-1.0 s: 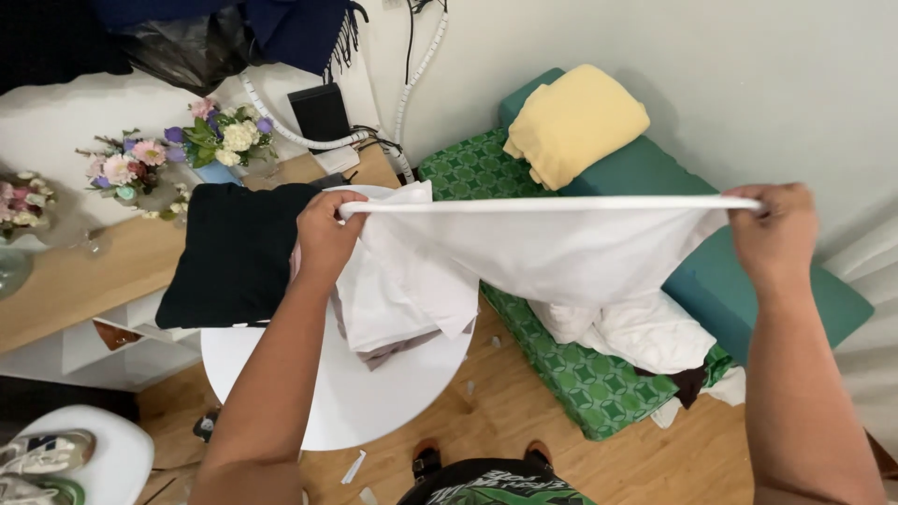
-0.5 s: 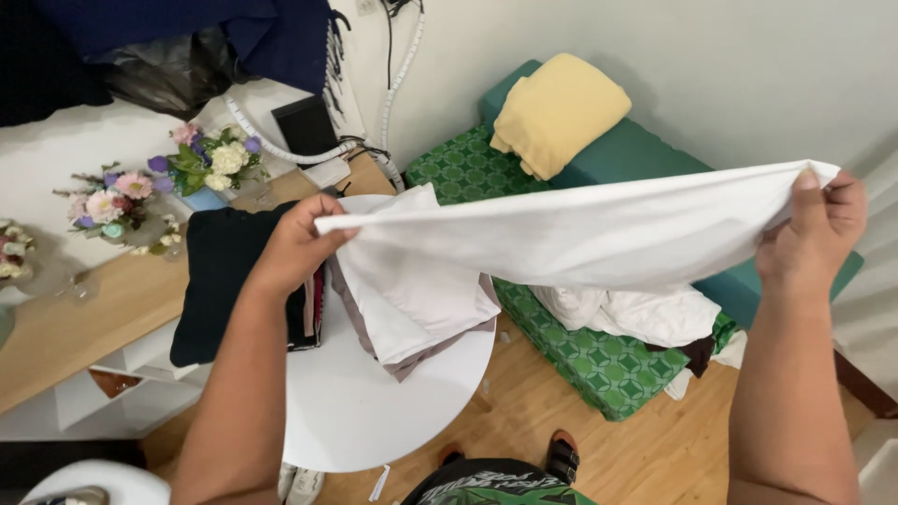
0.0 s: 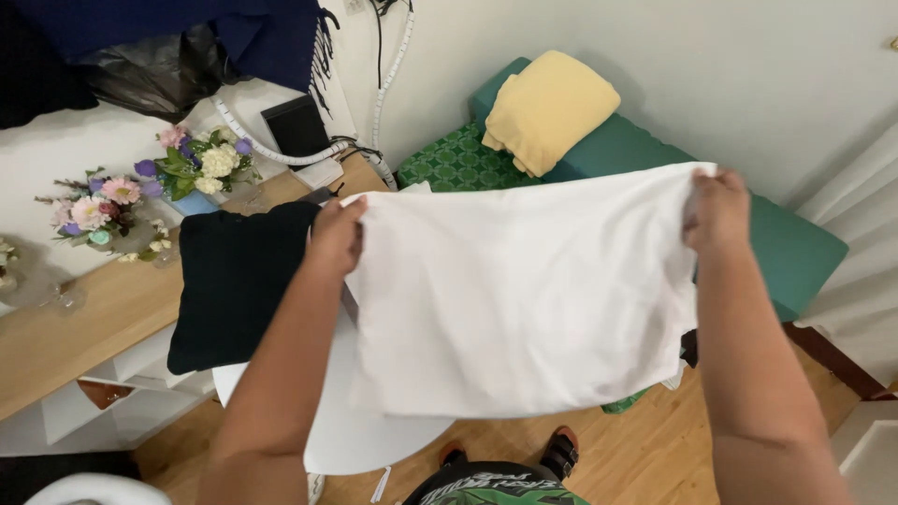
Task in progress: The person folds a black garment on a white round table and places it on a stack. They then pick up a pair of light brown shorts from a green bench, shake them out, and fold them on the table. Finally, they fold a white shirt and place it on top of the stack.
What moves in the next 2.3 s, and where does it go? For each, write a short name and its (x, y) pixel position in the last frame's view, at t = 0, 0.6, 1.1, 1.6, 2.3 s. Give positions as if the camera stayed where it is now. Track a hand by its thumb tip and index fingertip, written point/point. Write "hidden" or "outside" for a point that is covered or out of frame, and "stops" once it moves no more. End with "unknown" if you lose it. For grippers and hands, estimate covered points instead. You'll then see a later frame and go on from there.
white cloth: (522, 297) (498, 315) (541, 324) (432, 125) (433, 291)
left hand: (370, 201)/(364, 197) (512, 247)/(519, 249) (456, 282)/(465, 244) (316, 127)/(308, 115) (395, 374)/(392, 364)
right hand: (696, 170)/(701, 171) (517, 258)/(525, 241) (587, 216)/(588, 199) (550, 90)/(556, 76) (529, 302)/(520, 295)

